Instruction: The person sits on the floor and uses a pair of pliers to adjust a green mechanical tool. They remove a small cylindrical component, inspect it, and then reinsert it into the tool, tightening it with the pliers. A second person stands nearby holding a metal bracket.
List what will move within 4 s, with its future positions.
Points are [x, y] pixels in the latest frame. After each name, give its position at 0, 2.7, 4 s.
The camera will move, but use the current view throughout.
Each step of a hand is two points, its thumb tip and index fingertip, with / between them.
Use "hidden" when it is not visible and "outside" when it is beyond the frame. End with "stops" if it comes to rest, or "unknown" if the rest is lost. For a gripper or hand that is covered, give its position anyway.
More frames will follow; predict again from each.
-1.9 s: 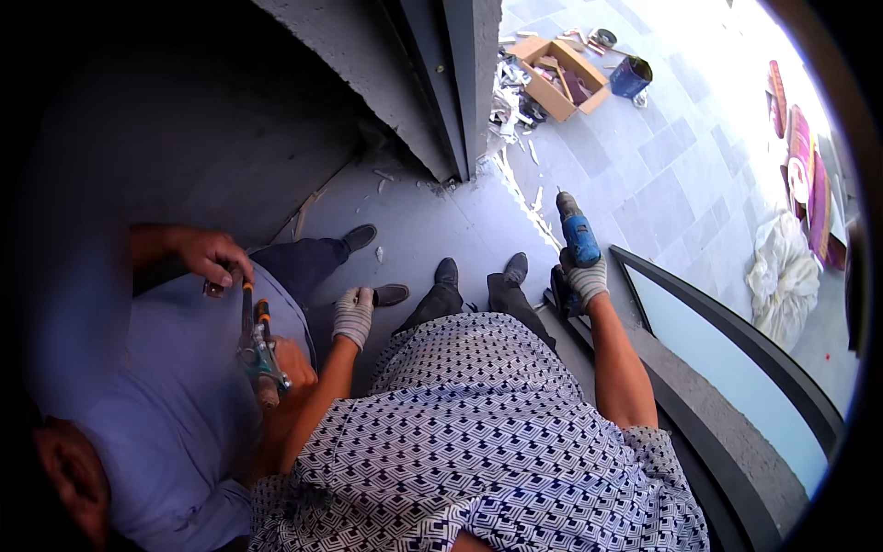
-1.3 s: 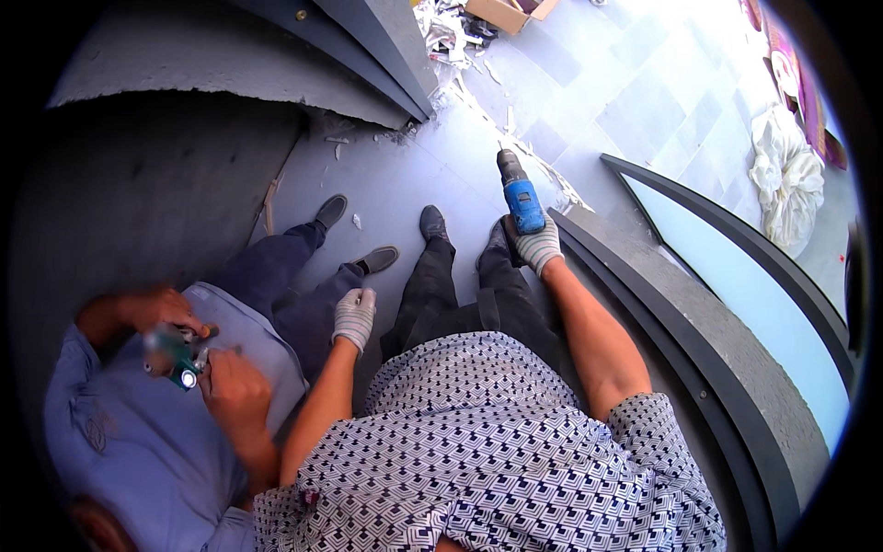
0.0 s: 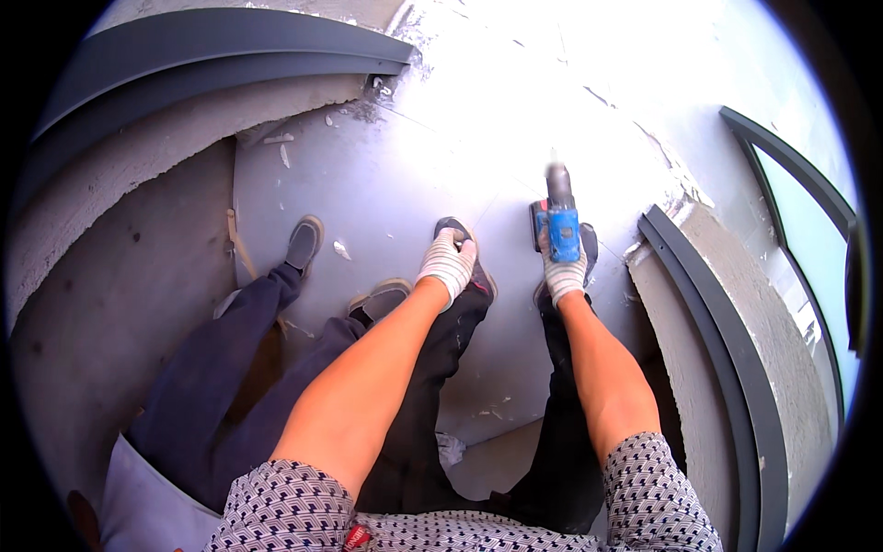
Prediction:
blue cordless drill: [560, 225] hidden [485, 431]
small dark flat piece: [459, 243] hidden [402, 510]
left hand: [468, 243]/[457, 236] outside outside
right hand: [577, 230]/[566, 221] [125, 532]/[121, 512] unknown

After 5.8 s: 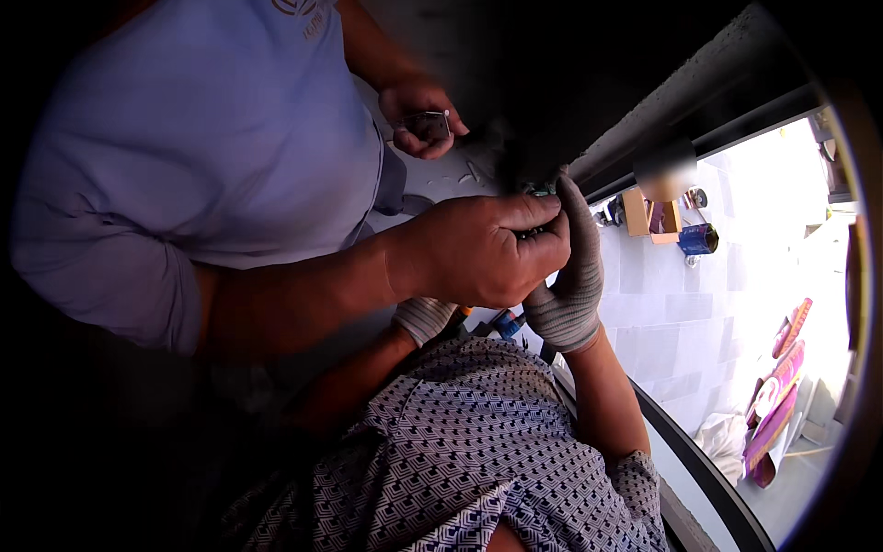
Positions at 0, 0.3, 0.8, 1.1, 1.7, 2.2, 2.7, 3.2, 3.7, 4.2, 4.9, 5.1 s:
green two-handled rivet gun: [535, 192] [533, 202] [572, 236] [564, 248] [568, 275] [580, 282] [580, 283] [594, 273] [616, 238] [630, 270] [616, 268] [613, 260]
small metal rivet: hidden hidden hidden [566, 280] [660, 270] [652, 269] [649, 272] [666, 255] [676, 187] [674, 225] [651, 217] [642, 211]
left hand: [471, 284]/[457, 287] [463, 282]/[457, 272] [523, 282]/[547, 290] [479, 292]/[470, 282] [484, 303]/[459, 305] [483, 304]/[458, 306] [481, 302]/[456, 307] [491, 299]/[477, 303] [527, 280]/[509, 288] [503, 245]/[476, 236] [478, 243]/[465, 234] [475, 244]/[465, 234]
right hand: [529, 252]/[559, 192] [541, 254]/[544, 203] [549, 318]/[553, 271] [561, 307]/[566, 292] [675, 270]/[656, 259] [677, 271]/[646, 259] [667, 262]/[642, 260] [651, 278]/[658, 234] [571, 289]/[560, 297] [689, 302]/[690, 320] [693, 293]/[697, 315] [684, 295]/[689, 317]

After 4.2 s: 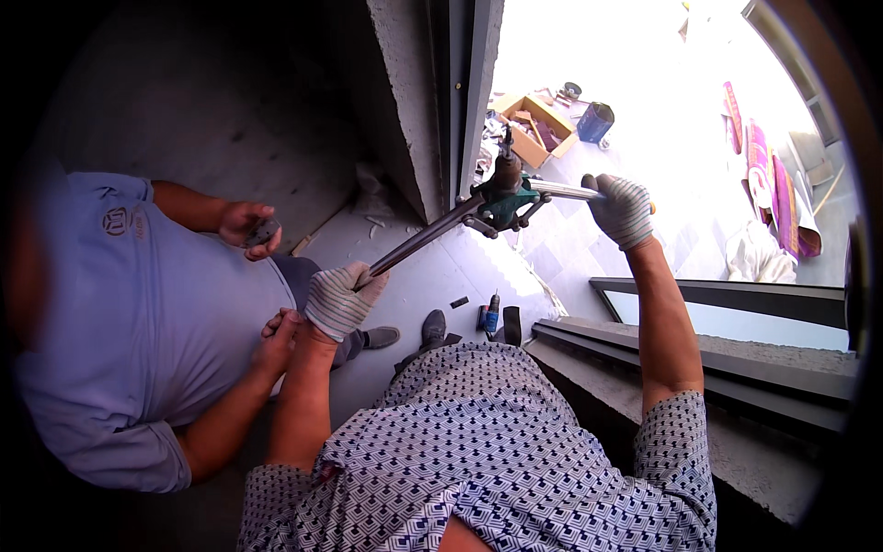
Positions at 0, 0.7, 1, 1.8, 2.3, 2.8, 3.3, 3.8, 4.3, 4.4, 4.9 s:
green two-handled rivet gun: [504, 204] [490, 213] [483, 210] [485, 202] [482, 197] [421, 145] [424, 129] [429, 167] [432, 195] [449, 206] [484, 245]
small metal rivet: [508, 135] [482, 148] [472, 151] [474, 141] [470, 134] [388, 60] [389, 18] [391, 62] [408, 97] [443, 104] [524, 151]
left hand: [386, 274]/[364, 284] [371, 287]/[357, 287] [370, 289]/[358, 288] [367, 281]/[352, 282] [377, 275]/[360, 282] [387, 261]/[385, 278] [442, 256]/[457, 241] [452, 244]/[474, 222] [450, 258]/[468, 232] [460, 268]/[477, 242] [485, 300]/[500, 286]
right hand: [586, 180]/[601, 194] [581, 171]/[602, 184] [576, 179]/[598, 191] [579, 176]/[597, 184] [577, 179]/[594, 183] [522, 238]/[530, 247] [474, 260]/[477, 275] [471, 277]/[473, 290] [495, 264]/[488, 242] [512, 211]/[504, 186] [478, 193]/[499, 185]

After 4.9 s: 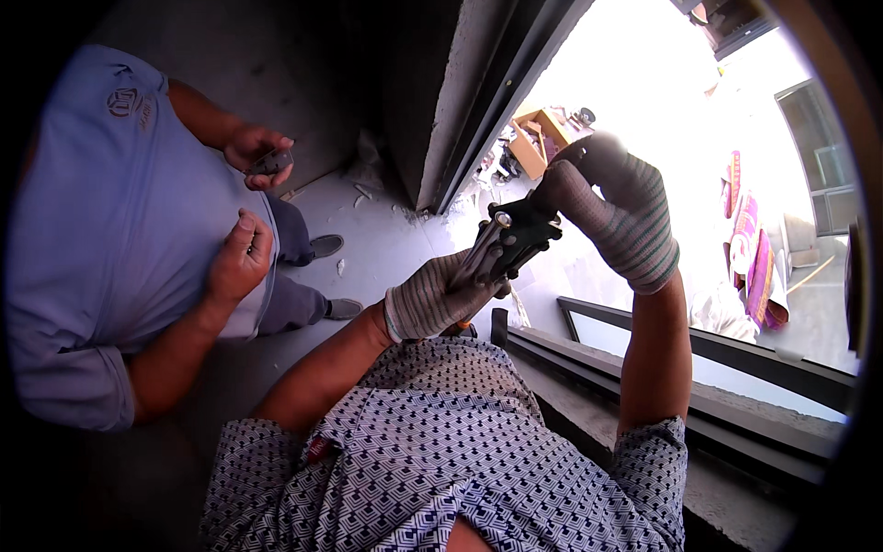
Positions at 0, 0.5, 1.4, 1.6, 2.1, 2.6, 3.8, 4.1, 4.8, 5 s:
green two-handled rivet gun: [516, 232] [519, 250] [515, 258] [517, 261] [515, 258] [521, 264] [529, 295] [525, 293] [505, 272] [504, 273]
small metal rivet: [581, 153] [586, 194] [586, 201] [592, 210] [590, 205] hidden [602, 269] [595, 257] [578, 229] [578, 230]
left hand: [495, 289]/[509, 279] [499, 306]/[516, 282] [487, 308]/[503, 288] [486, 307]/[508, 289] [487, 308]/[508, 290] [489, 313]/[506, 295] [485, 327]/[502, 312] [481, 329]/[499, 314] [474, 318]/[495, 297] [473, 311]/[496, 298]
right hand: [545, 176]/[554, 177] [546, 249]/[555, 210] [527, 262]/[541, 228] [529, 280]/[547, 230] [535, 259]/[543, 214] [559, 255]/[555, 214] [565, 276]/[582, 266] [573, 295]/[584, 277] [513, 287]/[536, 247] [517, 289]/[528, 245]

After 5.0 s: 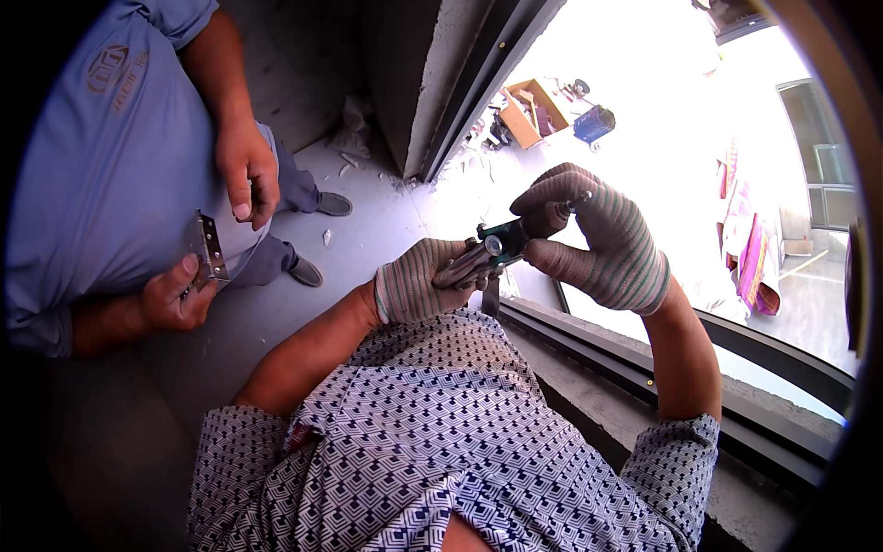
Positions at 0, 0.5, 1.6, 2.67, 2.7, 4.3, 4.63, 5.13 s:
green two-handled rivet gun: [502, 243] [498, 236] [512, 238] [511, 270] [511, 270] [433, 188] [481, 177] [471, 204]
small metal rivet: [584, 197] [576, 188] hidden hidden hidden [417, 99] [502, 89] [479, 154]
left hand: [467, 284]/[491, 270] [469, 287]/[488, 271] [477, 289]/[492, 271] [468, 305]/[489, 287] [468, 306]/[488, 287] [447, 248]/[457, 241] [403, 233]/[413, 225] [338, 237]/[346, 215]
right hand: [520, 260]/[532, 212] [520, 248]/[524, 199] [561, 231]/[556, 191] [555, 261]/[572, 249] [555, 263]/[572, 251] [455, 257]/[448, 264] [509, 228]/[511, 242] [569, 209]/[583, 216]

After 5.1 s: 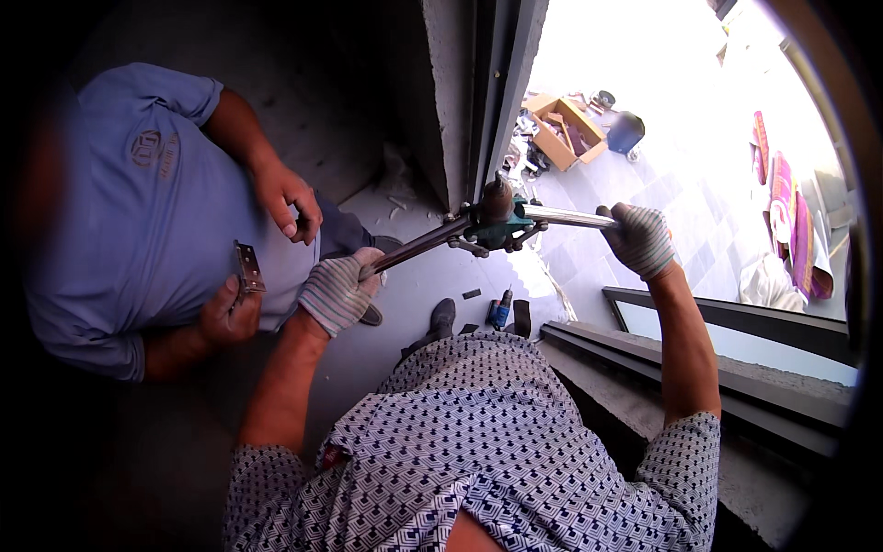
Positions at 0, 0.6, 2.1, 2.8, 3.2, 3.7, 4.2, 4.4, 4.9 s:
green two-handled rivet gun: [498, 228] [463, 141] [451, 177] [482, 216] [494, 246] [496, 267] [494, 271] [498, 271] [506, 282]
small metal rivet: [498, 177] [453, 47] [424, 92] [507, 142] [567, 205] [584, 241] [583, 245] [582, 246] [594, 268]
left hand: [373, 273]/[380, 252] [451, 257]/[465, 252] [463, 246]/[472, 222] [500, 256]/[504, 229] [496, 274]/[488, 232] [493, 291]/[474, 242] [489, 296]/[471, 248] [489, 294]/[471, 246] [493, 307]/[483, 259]
right hand: [600, 219]/[616, 224] [489, 248]/[488, 266] [484, 258]/[484, 274] [536, 222]/[543, 197] [501, 203]/[544, 230] [519, 237]/[545, 263] [542, 237]/[559, 261] [526, 241]/[546, 268] [533, 251]/[560, 278]

